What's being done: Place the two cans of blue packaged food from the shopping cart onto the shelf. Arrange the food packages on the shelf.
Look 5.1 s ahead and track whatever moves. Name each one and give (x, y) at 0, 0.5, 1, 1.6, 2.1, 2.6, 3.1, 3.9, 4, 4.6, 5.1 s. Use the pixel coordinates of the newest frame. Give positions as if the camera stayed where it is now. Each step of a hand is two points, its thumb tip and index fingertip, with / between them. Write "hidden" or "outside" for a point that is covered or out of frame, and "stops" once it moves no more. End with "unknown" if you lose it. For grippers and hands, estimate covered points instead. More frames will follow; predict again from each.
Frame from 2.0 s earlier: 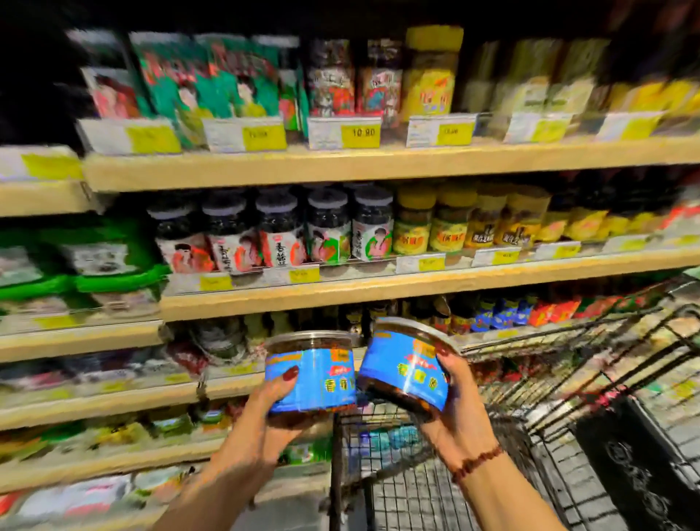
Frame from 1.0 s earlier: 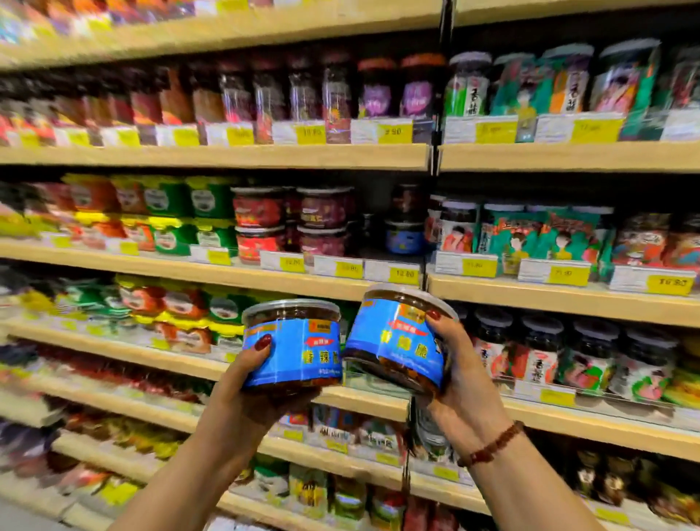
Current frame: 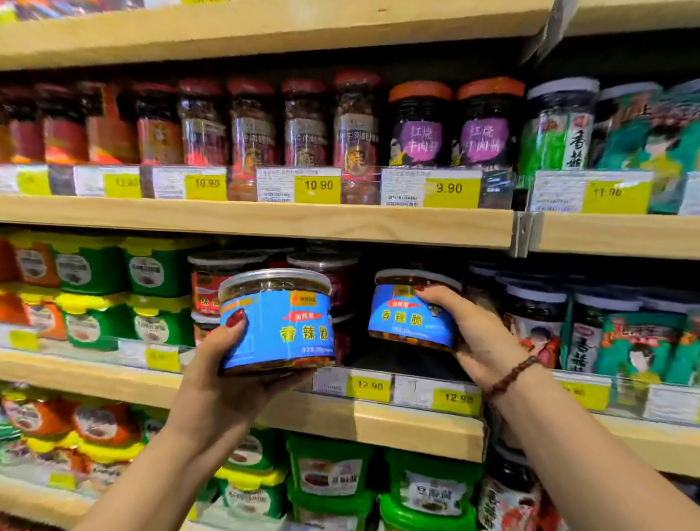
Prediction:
blue-labeled can of chili crisp: (415, 310) (395, 339) (390, 341) (400, 345) (402, 354) (402, 354) (402, 354) (402, 354) (402, 354) (402, 354) hidden
blue-labeled can of chili crisp: (277, 322) (248, 313) (225, 316) (275, 308) (311, 303) (380, 284) (405, 296) (407, 298) (408, 297) (409, 304) hidden
left hand: (253, 333)/(291, 308) (221, 319)/(277, 301) (193, 328)/(260, 306) (250, 305)/(300, 297) (288, 305)/(331, 296) (367, 282)/(384, 287) (380, 292)/(379, 273) (394, 309)/(387, 283) (395, 311)/(386, 285) (262, 385)/(257, 355) outside
right hand: (414, 297)/(406, 300) (393, 335)/(398, 330) (381, 351)/(411, 313) (396, 353)/(403, 316) (385, 340)/(399, 291) (408, 307)/(405, 285) (402, 320)/(426, 283) (405, 334)/(434, 296) (406, 335)/(432, 296) (306, 421)/(316, 378) (66, 502)/(87, 455)

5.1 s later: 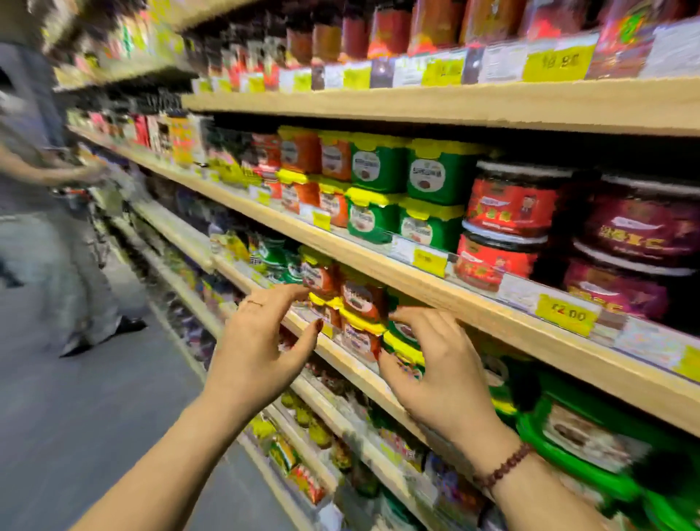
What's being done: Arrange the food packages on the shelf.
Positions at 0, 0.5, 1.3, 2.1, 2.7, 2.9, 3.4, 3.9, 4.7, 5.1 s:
orange tub with yellow lid: (299, 191) (299, 191) (299, 191) (289, 186) (281, 184) (280, 184) (289, 189) stops
left hand: (317, 323)/(312, 293) (184, 267)/(188, 242) (232, 188)/(228, 170) (274, 178)/(263, 152) (273, 178)/(260, 146) (264, 177)/(251, 147) (296, 174)/(280, 146) (300, 174)/(288, 159) (299, 174)/(287, 159) (297, 179)/(289, 161)
right hand: (383, 349)/(388, 319) (249, 275)/(265, 257) (271, 190)/(286, 177) (278, 182)/(309, 170) (280, 180)/(306, 170) (276, 179)/(307, 157) (313, 188)/(347, 175) (312, 185)/(342, 184) (310, 189)/(349, 176) (303, 190)/(347, 169)

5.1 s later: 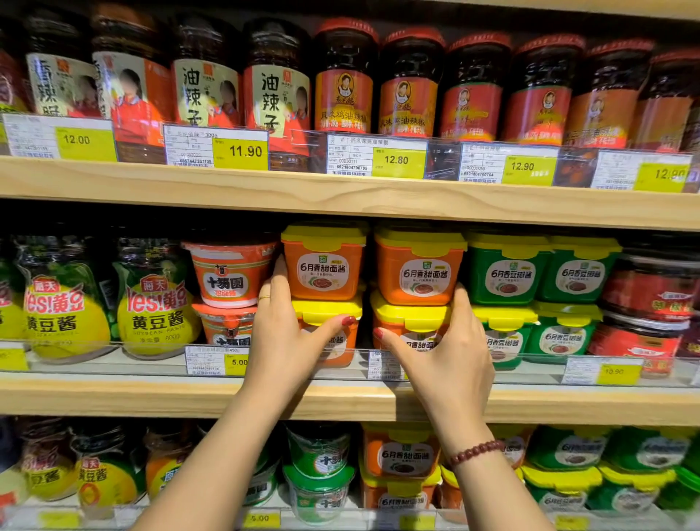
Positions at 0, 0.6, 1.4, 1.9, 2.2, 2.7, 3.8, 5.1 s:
orange tub with yellow lid: (420, 266) (419, 266) (415, 268) (404, 264) stops
orange tub with yellow lid: (411, 332) (411, 332) (413, 335) (404, 328) (405, 328) (408, 328) (403, 328) (396, 329)
green tub with yellow lid: (506, 269) (506, 269) (506, 269) (492, 269) stops
green tub with yellow lid: (503, 336) (503, 336) (503, 336) (487, 333) stops
left hand: (347, 311)/(295, 280) (343, 317)/(286, 273) (440, 330)/(373, 276) (420, 319)/(383, 306) (430, 319)/(386, 302) (445, 297)/(387, 295) (433, 301)/(369, 278) (528, 311)/(461, 297)
right hand: (379, 328)/(460, 281) (389, 331)/(456, 283) (499, 326)/(548, 291) (486, 323)/(521, 304) (484, 321)/(518, 305) (485, 322)/(520, 303) (484, 328)/(522, 309) (531, 320)/(585, 313)

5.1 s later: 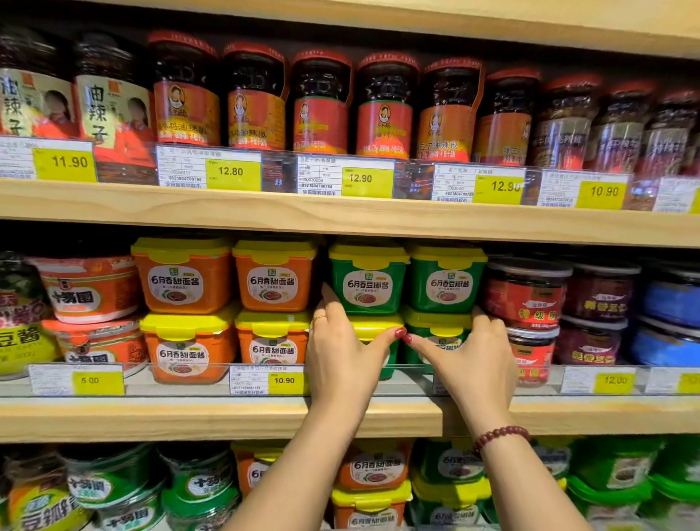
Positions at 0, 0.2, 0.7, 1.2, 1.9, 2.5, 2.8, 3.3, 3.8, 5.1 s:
green tub with yellow lid: (370, 345) (365, 344) (363, 343) (361, 343) (353, 342) (353, 342) (353, 342) (353, 342) (353, 342) hidden
left hand: (396, 322)/(339, 308) (389, 321)/(336, 311) (389, 319)/(337, 315) (388, 322)/(337, 315) (537, 371)/(488, 311) (564, 337)/(500, 298) (558, 331)/(504, 301) (542, 328)/(496, 302) (541, 329)/(496, 305) (632, 320)/(568, 286)
right hand: (408, 331)/(466, 323) (411, 330)/(465, 324) (415, 334)/(470, 322) (415, 336)/(466, 318) (605, 377)/(642, 358) (575, 325)/(603, 324) (571, 319)/(615, 296) (588, 325)/(629, 317) (586, 325)/(619, 314) (687, 318)/outside

